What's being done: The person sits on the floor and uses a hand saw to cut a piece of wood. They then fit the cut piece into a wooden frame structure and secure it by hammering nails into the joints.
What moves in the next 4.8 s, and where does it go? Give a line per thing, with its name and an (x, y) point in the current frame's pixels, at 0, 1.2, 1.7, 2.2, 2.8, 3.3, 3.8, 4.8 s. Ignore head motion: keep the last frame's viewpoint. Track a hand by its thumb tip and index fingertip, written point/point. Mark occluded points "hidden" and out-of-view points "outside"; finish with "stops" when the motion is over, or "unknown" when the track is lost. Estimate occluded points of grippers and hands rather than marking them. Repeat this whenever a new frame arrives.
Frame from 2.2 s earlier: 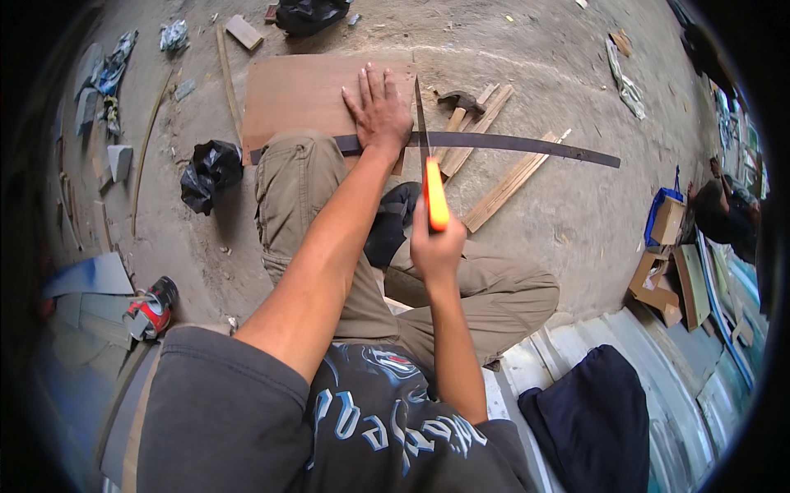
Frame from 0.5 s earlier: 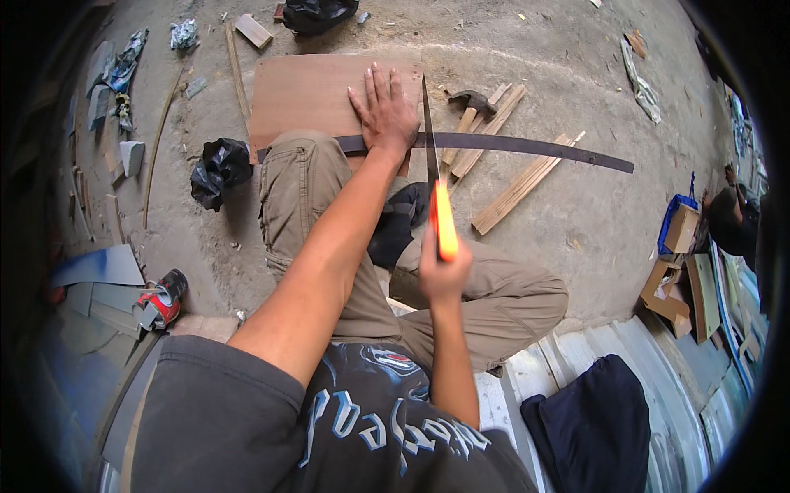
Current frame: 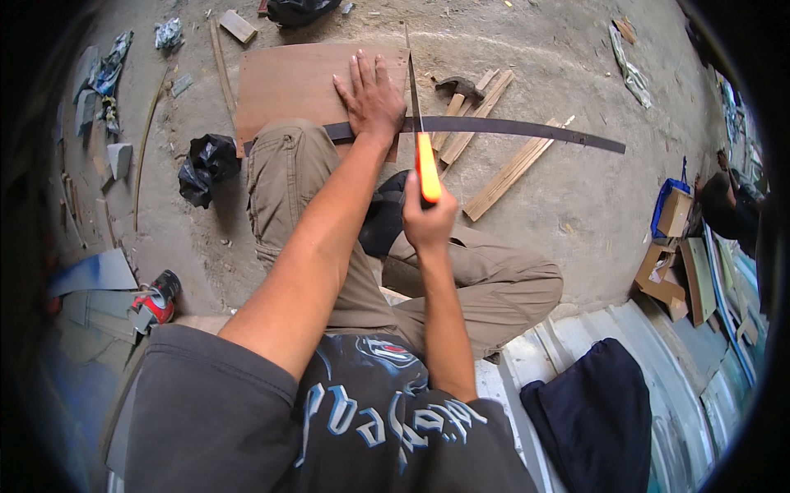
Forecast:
hand saw with orange handle: (422, 139) (426, 245) (418, 217) (425, 196) (415, 176) (431, 245) (429, 250) (424, 185)
left hand: (394, 86)/(379, 59) (388, 86)/(373, 59) (382, 83)/(370, 57) (386, 87)/(373, 59) (399, 95)/(393, 66) stops
right hand: (411, 177)/(412, 190) (415, 288)/(415, 288) (405, 259)/(404, 261) (416, 237)/(417, 240) (399, 211)/(401, 213) (422, 281)/(422, 283) (422, 294)/(420, 292) (409, 228)/(410, 232)

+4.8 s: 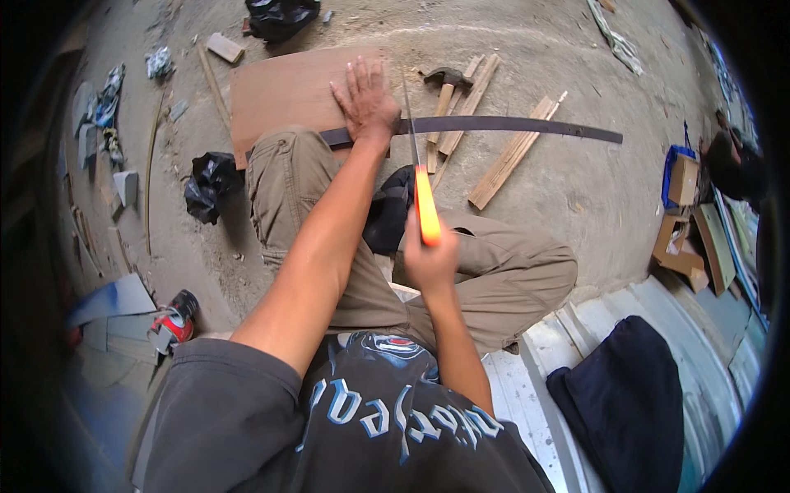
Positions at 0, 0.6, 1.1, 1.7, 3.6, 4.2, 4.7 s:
hand saw with orange handle: (420, 174) (423, 152) (420, 174) (435, 235) (423, 167) (477, 159) (508, 98)
dark thin wood strip: (336, 138) (342, 135) (338, 139) (337, 141) (333, 137) (334, 129) (312, 161)
left hand: (383, 94)/(377, 65) (389, 89)/(381, 62) (383, 86)/(375, 57) (384, 94)/(376, 67) (383, 89)/(378, 64) (402, 125)/(402, 107) (409, 115)/(419, 94)
right hand: (410, 219)/(411, 223) (414, 193)/(416, 201) (413, 220)/(415, 226) (431, 274)/(434, 282) (421, 218)/(422, 224) (457, 202)/(454, 208) (457, 156)/(478, 129)

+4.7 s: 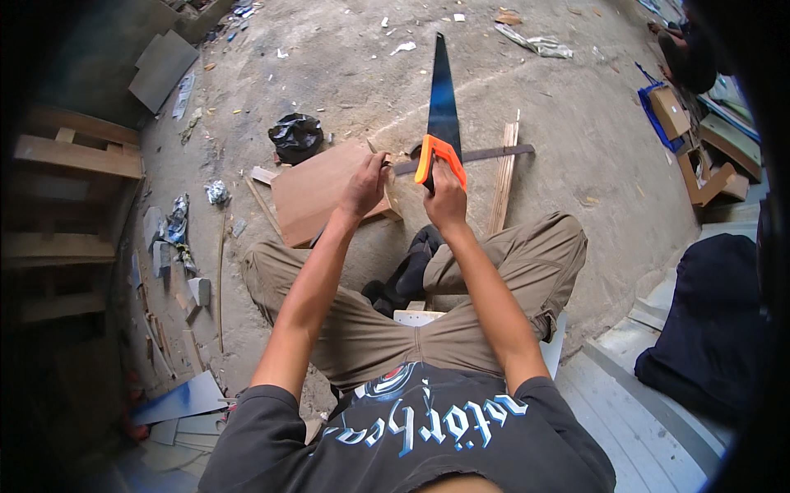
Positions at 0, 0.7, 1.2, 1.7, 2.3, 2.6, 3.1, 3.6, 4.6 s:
hand saw with orange handle: (442, 126) (390, 147) (424, 149) (447, 131) (404, 135) (387, 136) (344, 123) (370, 123) (397, 153)
dark thin wood strip: (331, 222) (362, 198) (364, 183) (337, 184) (220, 211) (259, 247) (259, 233) (258, 206) (250, 194)
wooden stool frame with plywood top: (321, 189) (321, 189) (321, 189) (321, 189) (321, 189) (332, 196) (321, 193) (306, 148) (332, 142)
left hand: (385, 170)/(386, 154) (375, 154)/(383, 190) (369, 191)/(363, 177) (275, 222)/(278, 219) (172, 185)/(185, 187) (266, 181)/(270, 194) (271, 182)/(271, 195) (270, 180)/(268, 163) (287, 182)/(286, 165)
right hand: (433, 187)/(435, 158) (380, 173)/(382, 166) (404, 157)/(403, 164) (428, 127)/(428, 139) (407, 153)/(420, 150) (390, 150)/(406, 153) (367, 144)/(379, 150) (380, 137)/(387, 138) (401, 164)/(410, 168)

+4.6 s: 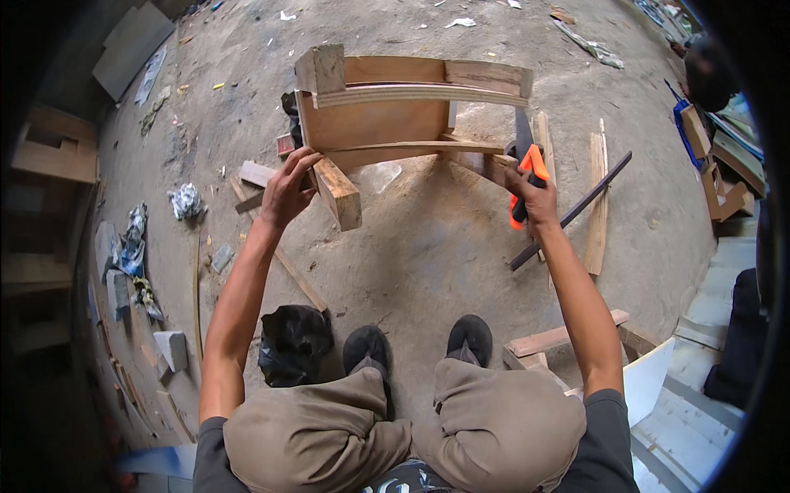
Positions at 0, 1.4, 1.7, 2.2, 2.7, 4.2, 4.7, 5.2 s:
hand saw with orange handle: (528, 155) (524, 175) (530, 187) stops
dark thin wood strip: (251, 203) (298, 286) (296, 281) (408, 261) (390, 262) (389, 286) (412, 253) (412, 243)
wooden stool frame with plywood top: (407, 123) (390, 189) stops
left hand: (314, 184)/(321, 154) (424, 270)/(413, 242) (428, 261)/(423, 232) (379, 301)/(369, 283) (324, 270)/(324, 276) (338, 309)/(335, 310) (348, 275)/(342, 262) (331, 267)/(332, 265)
right hand: (509, 171)/(520, 178) (503, 239)/(518, 223) (477, 262)/(486, 238) (456, 245)/(455, 245) (465, 236)/(473, 232) (456, 271)/(446, 255) (488, 232)/(502, 213) (481, 215)/(481, 213)

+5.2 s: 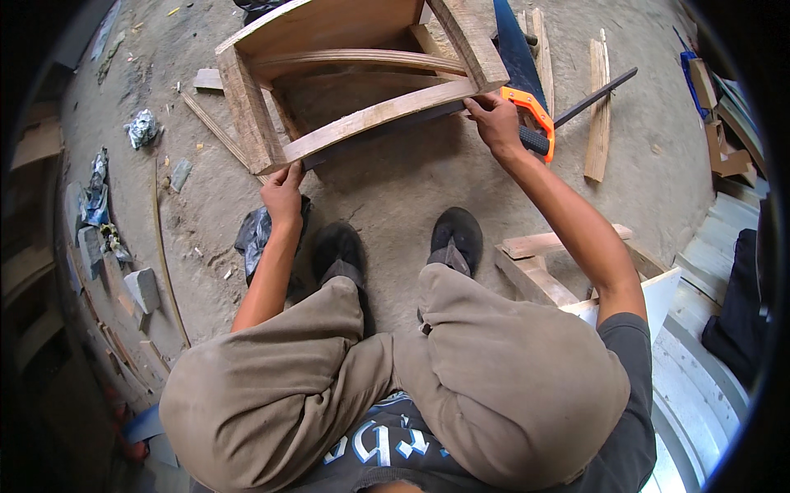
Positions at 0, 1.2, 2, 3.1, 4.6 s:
right hand: (465, 99)/(466, 98) (469, 103)/(472, 105) (469, 108)/(473, 110) (465, 116)/(468, 116) (468, 114)/(475, 119)

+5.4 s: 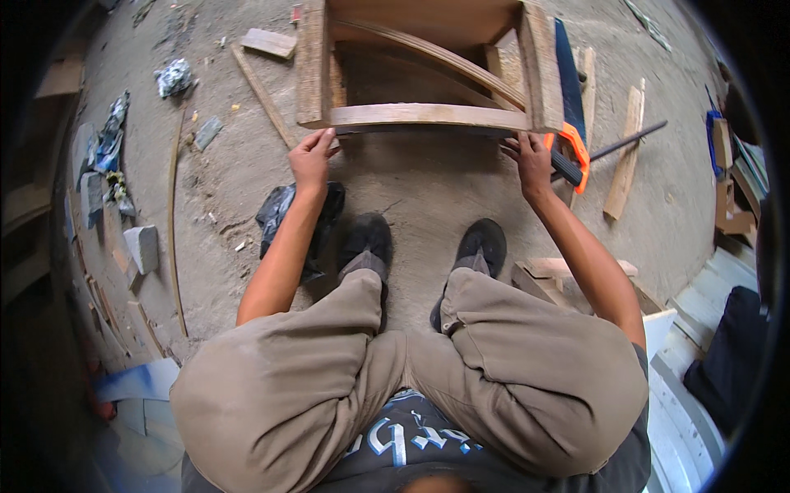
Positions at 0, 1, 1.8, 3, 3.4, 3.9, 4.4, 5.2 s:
hand saw with orange handle: (571, 105) (571, 105) (571, 105) (567, 103) (576, 92) (619, 106) stops
claw hammer with wooden handle: (581, 78) (581, 78) (581, 78) (581, 78) (581, 78) (581, 78) (574, 74) (431, 196)
left hand: (329, 130)/(332, 127) (324, 138)/(326, 132) (327, 135)/(326, 134) (449, 196)/(462, 190) (497, 172)/(513, 171) (504, 109)/(518, 107) (298, 84)/(308, 67) (327, 107)/(356, 91)
right hand: (521, 131)/(511, 133) (507, 136)/(507, 134) (508, 130)/(511, 124) (525, 162)/(549, 140) (570, 143)/(572, 143) (595, 129)/(606, 116) (559, 91)/(568, 96) (489, 221)/(486, 199)

